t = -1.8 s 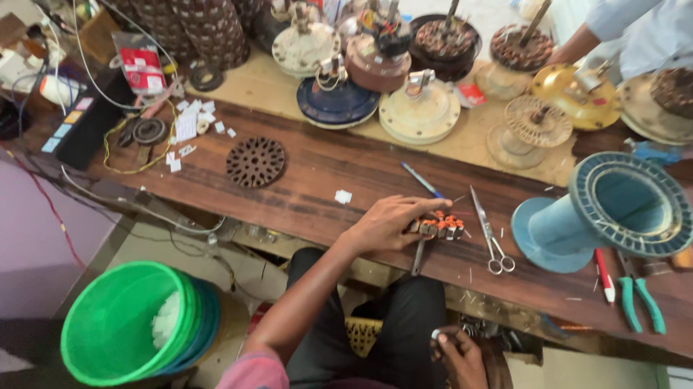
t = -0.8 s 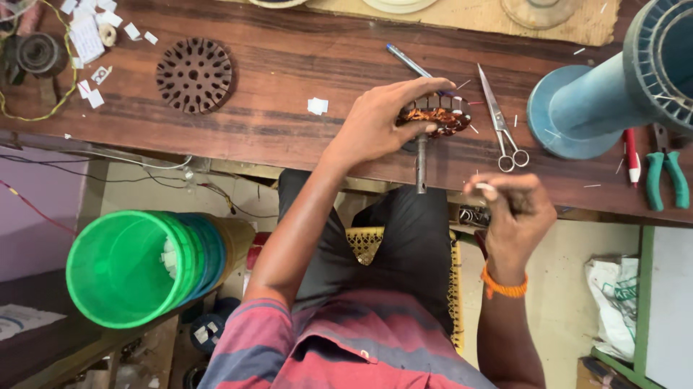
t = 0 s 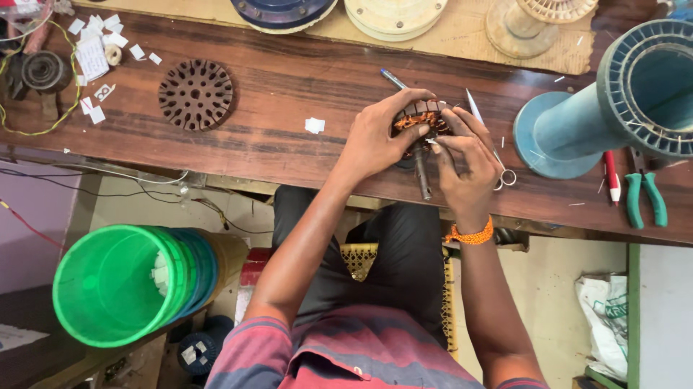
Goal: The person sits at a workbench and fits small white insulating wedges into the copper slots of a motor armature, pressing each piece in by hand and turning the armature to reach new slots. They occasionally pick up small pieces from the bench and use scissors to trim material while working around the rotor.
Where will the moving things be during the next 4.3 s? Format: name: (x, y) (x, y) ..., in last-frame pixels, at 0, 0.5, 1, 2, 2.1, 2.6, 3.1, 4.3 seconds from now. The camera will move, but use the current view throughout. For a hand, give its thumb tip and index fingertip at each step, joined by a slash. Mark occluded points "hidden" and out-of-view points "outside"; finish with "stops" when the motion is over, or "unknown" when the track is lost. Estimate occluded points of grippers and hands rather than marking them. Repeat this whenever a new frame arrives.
copper-wound motor armature: (420, 121) (419, 123) (421, 131) (429, 132) (430, 131) (425, 132) (430, 136) (438, 141)
small white insulating wedge: (431, 142) (430, 142) (434, 147) (445, 132) (446, 130) (447, 126) (443, 136) (442, 149)
left hand: (428, 129)/(428, 93) (426, 130)/(428, 95) (426, 142)/(434, 107) (435, 142)/(447, 106) (436, 141)/(449, 105) (439, 126)/(443, 93) (437, 142)/(439, 117) (432, 163)/(445, 123)
right hand: (435, 144)/(440, 139) (434, 142)/(441, 136) (434, 147)/(446, 146) (453, 133)/(454, 129) (456, 133)/(455, 126) (455, 128)/(458, 119) (455, 140)/(455, 131) (442, 149)/(458, 117)

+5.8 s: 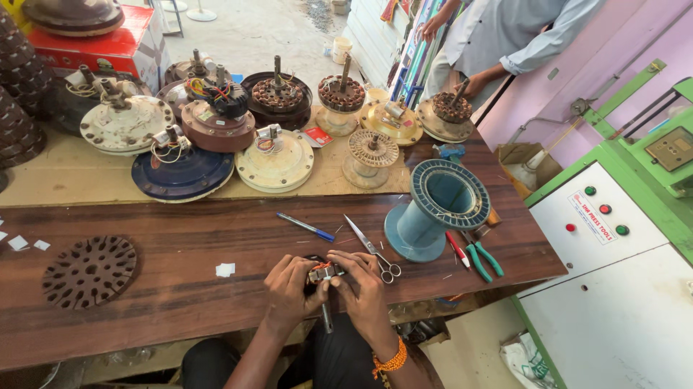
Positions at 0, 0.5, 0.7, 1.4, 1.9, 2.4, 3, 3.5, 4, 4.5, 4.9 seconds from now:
copper-wound motor armature: (321, 272) (323, 274) (329, 269) (327, 284) (323, 286) (325, 272) (318, 271) (323, 272) (313, 277) stops
small white insulating wedge: (327, 278) (327, 279) (327, 274) (333, 295) (331, 296) (330, 273) hidden hidden hidden hidden hidden
small white insulating wedge: hidden hidden hidden hidden hidden hidden hidden hidden (228, 272) (260, 296) (258, 320)
left hand: (331, 275)/(315, 264) (327, 283)/(315, 264) (325, 276)/(316, 255) (338, 295)/(317, 278) (336, 296)/(316, 282) (324, 288)/(316, 258) (312, 289)/(316, 261) (331, 291)/(325, 257) (247, 286)/(226, 265) (269, 335)/(260, 300) (254, 321)/(253, 315)
right hand: (330, 277)/(331, 255) (334, 279)/(329, 253) (332, 279)/(333, 247) (340, 296)/(339, 265) (335, 297)/(339, 266) (341, 280)/(349, 247) (385, 269)/(386, 265) (386, 263)/(386, 261) (397, 271)/(395, 263) (387, 262)/(390, 259) (388, 277)/(393, 267)

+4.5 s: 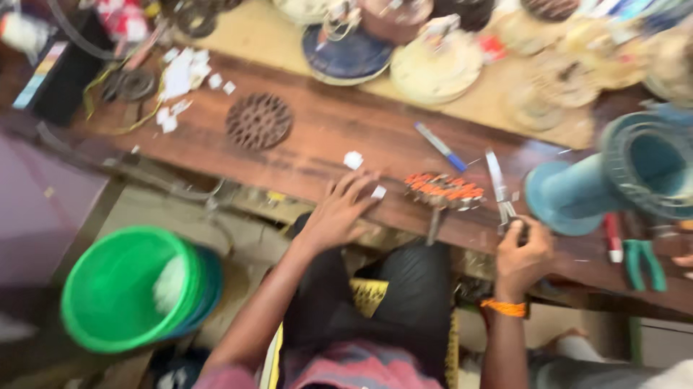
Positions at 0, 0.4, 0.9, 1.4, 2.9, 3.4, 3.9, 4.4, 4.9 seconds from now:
steel scissors: (501, 196) (508, 199) (516, 244) (466, 305) (427, 302) (484, 299) (517, 228) (501, 210) (501, 210)
small white insulating wedge: (379, 192) (371, 212) (379, 235) (438, 266) (422, 261) (428, 265) (411, 281) (416, 268) (418, 276)
left hand: (376, 229)/(378, 196) (368, 212)/(369, 205) (374, 233)/(380, 228) (429, 260)/(433, 255) (420, 253)/(423, 256) (422, 256)/(423, 256) (406, 277)/(405, 276) (410, 269)/(407, 267) (411, 274)/(411, 273)
right hand: (519, 214)/(522, 212) (511, 228)/(522, 222) (510, 280)/(531, 246) (442, 357)/(429, 321) (417, 368)/(406, 343) (453, 349)/(448, 329) (520, 263)/(531, 248) (418, 276)/(420, 260) (420, 280)/(425, 272)

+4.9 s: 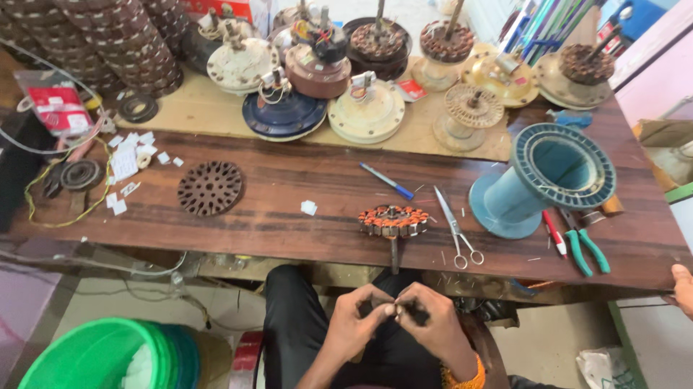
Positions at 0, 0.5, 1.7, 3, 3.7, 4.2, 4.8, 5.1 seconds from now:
small white insulating wedge: (395, 308) (387, 295) (392, 285) (384, 287) (385, 295) (385, 300) (376, 309) (419, 312)
left hand: (389, 307)/(388, 306) (383, 292)/(383, 294) (386, 290)/(381, 284) (373, 291)/(377, 284) (382, 284)/(380, 278) (383, 312)/(382, 293) (375, 314)/(367, 310) (393, 317)/(392, 279)
right hand: (399, 311)/(402, 302) (392, 303)/(394, 292) (391, 282)/(391, 269) (391, 292)/(389, 283) (390, 283)/(389, 277) (389, 294)/(389, 294) (377, 304)/(377, 302) (426, 316)/(420, 312)

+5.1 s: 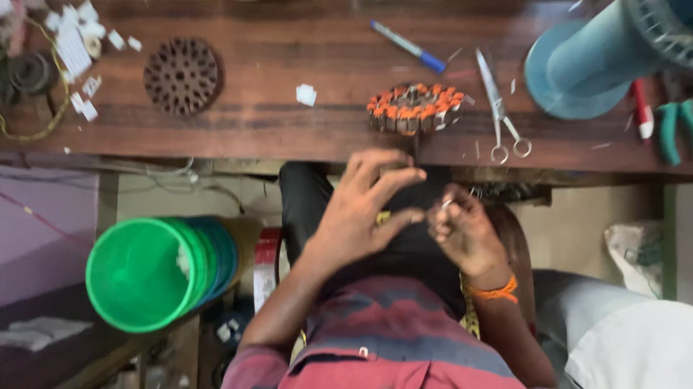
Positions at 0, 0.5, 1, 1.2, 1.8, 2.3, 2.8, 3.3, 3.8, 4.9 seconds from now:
copper-wound motor armature: (415, 108) (422, 115) (420, 98) (424, 97) (420, 95) (414, 103) (423, 92) (422, 92) (432, 101) (443, 109)
small white insulating wedge: (446, 203) (471, 212) (474, 205) (478, 191) (430, 124) (438, 116) (440, 91) (443, 89) (443, 105) (444, 114)
left hand: (416, 215)/(416, 175) (415, 133)/(430, 77) (428, 116)/(422, 32) (430, 114)/(433, 44) (426, 113)/(425, 42) (424, 113)/(436, 74) (433, 101)/(439, 59) (433, 109)/(435, 46) (433, 114)/(441, 83) (443, 127)/(453, 91)
right hand: (454, 208)/(447, 203) (477, 213)/(479, 209) (480, 206)/(484, 200) (481, 192)/(488, 184) (433, 123)/(442, 121) (442, 112)/(456, 109) (453, 89)/(452, 83) (452, 93)/(454, 76) (459, 107)/(456, 96) (446, 116)/(468, 80)

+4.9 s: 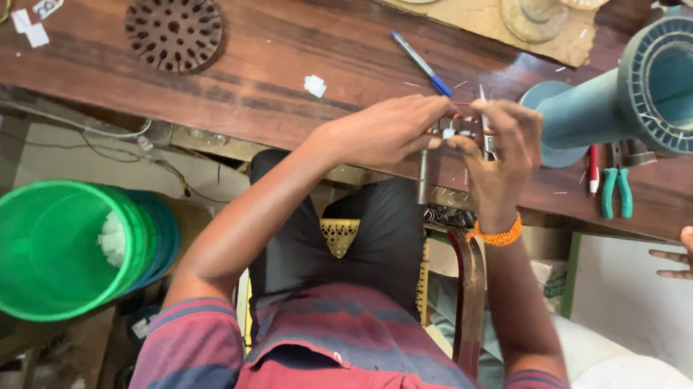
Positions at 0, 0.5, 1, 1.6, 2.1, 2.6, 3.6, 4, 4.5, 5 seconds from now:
copper-wound motor armature: (446, 129) (433, 139) (431, 144) (434, 146) (426, 131) (428, 124) stops
steel scissors: (488, 138) (488, 138) (488, 138) (488, 138) (488, 138) (488, 138) (488, 138) (478, 206) (409, 232) (404, 228)
small white insulating wedge: (448, 133) (434, 147) (432, 156) (432, 157) hidden hidden hidden hidden hidden hidden
small white insulating wedge: hidden hidden hidden hidden hidden hidden (316, 155) (366, 184) (399, 195) (397, 197)
left hand: (439, 146)/(455, 114) (430, 155)/(427, 118) (430, 158)/(420, 130) (424, 163)/(429, 125) (416, 154)/(420, 121) (407, 159)/(410, 104) (313, 162)/(308, 147) (358, 184)/(362, 174) (396, 191)/(396, 186) (393, 191)/(393, 192)
right hand: (449, 136)/(477, 107) (433, 152)/(450, 119) (431, 156)/(445, 129) (481, 162)/(505, 116) (511, 178)/(502, 170) (474, 178)/(501, 162) (480, 216)/(502, 190) (447, 237)/(454, 213) (390, 290)/(377, 249) (393, 284)/(380, 252)

